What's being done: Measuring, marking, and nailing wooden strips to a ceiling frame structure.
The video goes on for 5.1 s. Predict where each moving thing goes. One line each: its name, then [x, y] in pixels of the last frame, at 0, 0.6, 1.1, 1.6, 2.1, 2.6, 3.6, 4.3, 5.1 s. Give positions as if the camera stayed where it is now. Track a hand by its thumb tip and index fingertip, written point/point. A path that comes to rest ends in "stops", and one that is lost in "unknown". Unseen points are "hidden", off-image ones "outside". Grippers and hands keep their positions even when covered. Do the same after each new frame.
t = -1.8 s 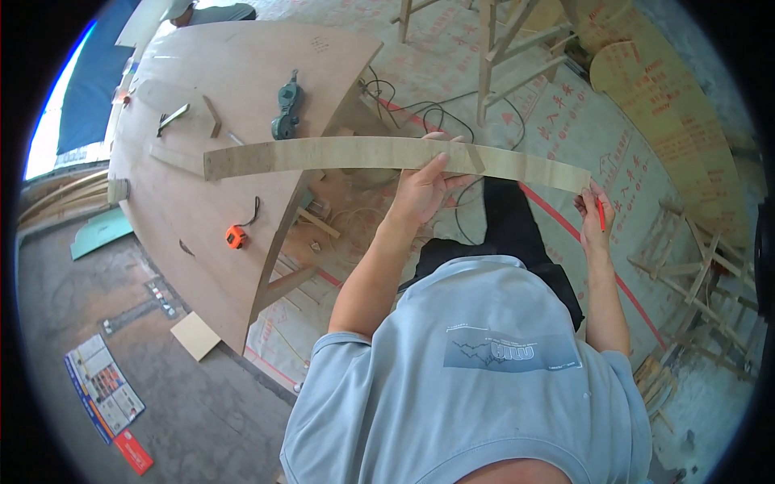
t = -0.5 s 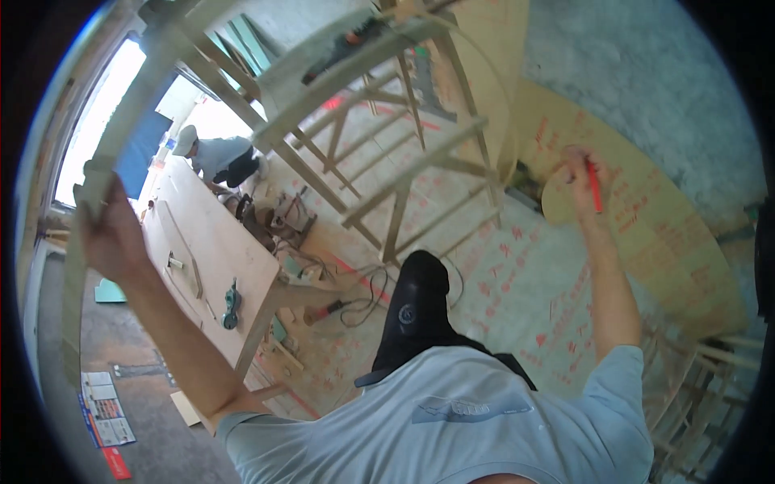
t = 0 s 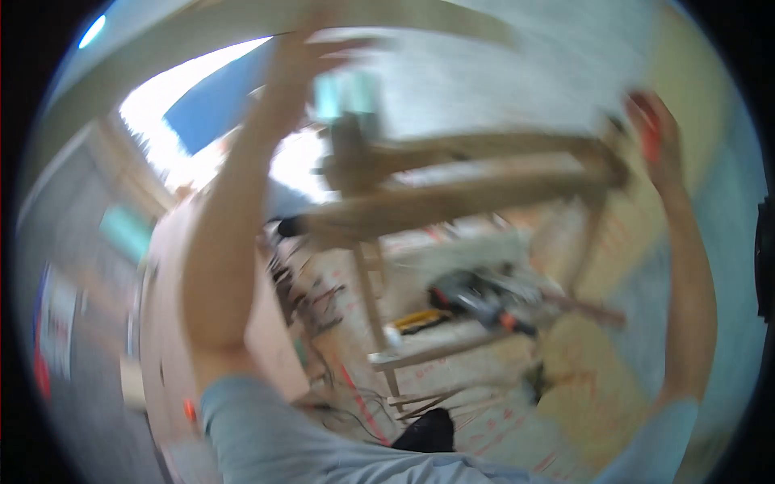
long plywood strip: [248, 17] [390, 36] [303, 98] [347, 117] [324, 143] [335, 116] [558, 20] hidden hidden
red carpenter pencil: [649, 127] [638, 136] [600, 140] [603, 127] [588, 115] [567, 115] hidden hidden hidden
left hand: [329, 29]/[342, 18] [431, 52]/[434, 69] [371, 113]/[378, 122] [395, 123]/[395, 136] [352, 149]/[343, 159] [364, 115]/[360, 137] [536, 3]/[551, 15] unknown
right hand: [632, 113]/[630, 107] [609, 107]/[602, 109] [583, 130]/[581, 114] [587, 122]/[585, 113] [568, 111]/[578, 104] [563, 116]/[573, 114] unknown

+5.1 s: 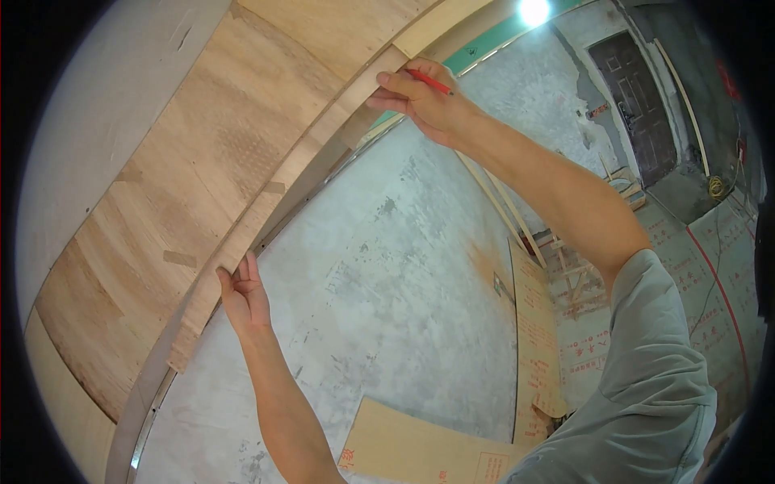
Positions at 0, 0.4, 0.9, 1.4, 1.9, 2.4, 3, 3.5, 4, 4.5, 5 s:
long plywood strip: [269, 197] [266, 197] [265, 195] [268, 193] [268, 195] [263, 198] [252, 214] [255, 207] [262, 199] [258, 205] [234, 237]
red carpenter pencil: [429, 81] [425, 91] [429, 81] [435, 81] [436, 81] [441, 76] [466, 66] [441, 76] [428, 77] [441, 73] [465, 60]
left hand: [218, 271]/[224, 256] [213, 262]/[217, 246] [205, 263]/[208, 246] [216, 257]/[219, 240] [219, 256]/[222, 240] [208, 269]/[208, 253] [180, 313]/[173, 295] [172, 319]/[163, 302] [168, 315]/[164, 299] [170, 318]/[168, 305] [146, 357]/[138, 342]
right hand: [379, 74]/[378, 78] [371, 76]/[365, 78] [376, 74]/[366, 71] [378, 73]/[382, 78] [377, 72]/[381, 77] [386, 68]/[391, 67] [405, 60]/[403, 59] [382, 69]/[382, 68] [376, 70]/[379, 74] [379, 73]/[380, 69] [408, 60]/[405, 59]

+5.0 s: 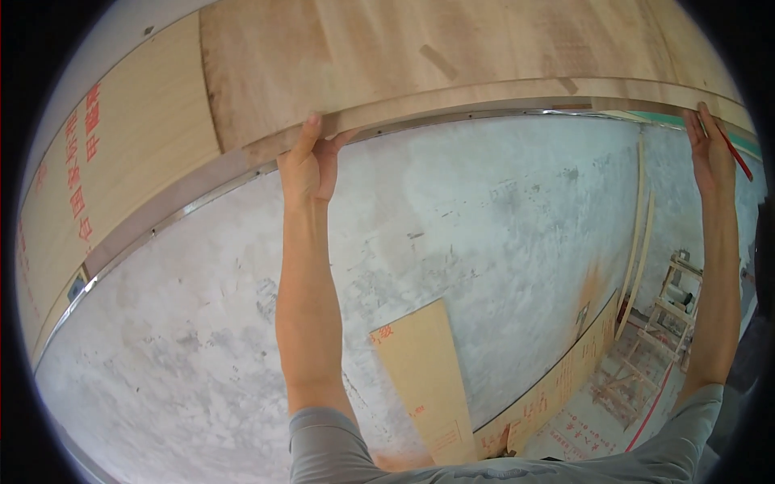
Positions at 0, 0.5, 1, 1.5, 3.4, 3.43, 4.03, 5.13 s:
long plywood strip: [515, 90] [500, 92] hidden hidden [496, 92] [495, 91] [463, 105] [446, 105]
red carpenter pencil: [733, 150] [730, 145] [715, 135] [718, 139] [739, 145] [738, 143] [679, 164] [303, 187]
left hand: [317, 115]/[315, 99] [327, 117]/[309, 99] [297, 125]/[304, 116] [304, 121]/[297, 110] [324, 116]/[315, 104] [324, 115]/[315, 103] [334, 112]/[315, 95] [295, 138]/[329, 119]
right hand: [701, 107]/[698, 102] [699, 107]/[697, 102] [685, 97]/[683, 91] [689, 97]/[691, 99] [705, 109]/[701, 102] [706, 109]/[702, 102] [665, 136]/[644, 128] [289, 172]/[277, 162]

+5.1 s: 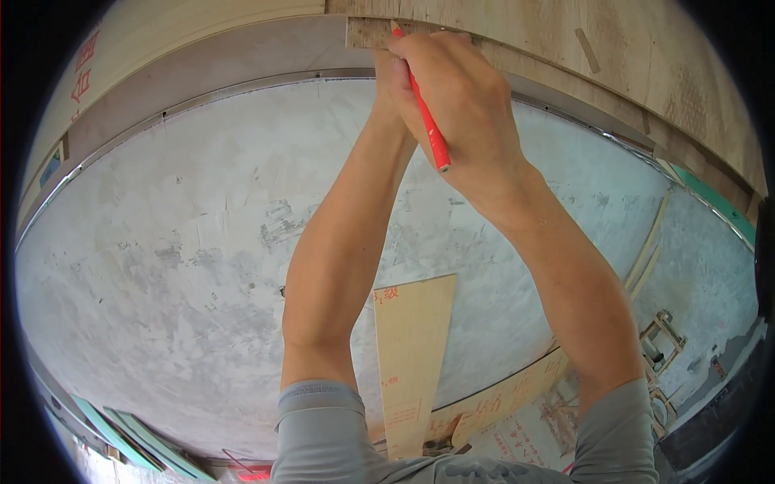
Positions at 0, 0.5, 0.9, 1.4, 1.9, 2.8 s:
long plywood strip: [587, 94] [586, 93] [588, 95] [587, 95] [575, 228] [582, 303]
red carpenter pencil: [420, 99] [415, 114] [424, 108] [513, 119] [528, 231] [540, 293]
left hand: [405, 47]/[450, 44] [438, 51]/[463, 48] [410, 62]/[455, 41] [460, 49]/[448, 27] [491, 201]/[478, 175] [516, 275]/[510, 251]
right hand: [406, 74]/[400, 55] [404, 85]/[405, 75] [407, 80]/[406, 64] [483, 84]/[476, 61] [486, 202]/[481, 198] [507, 266]/[505, 259]

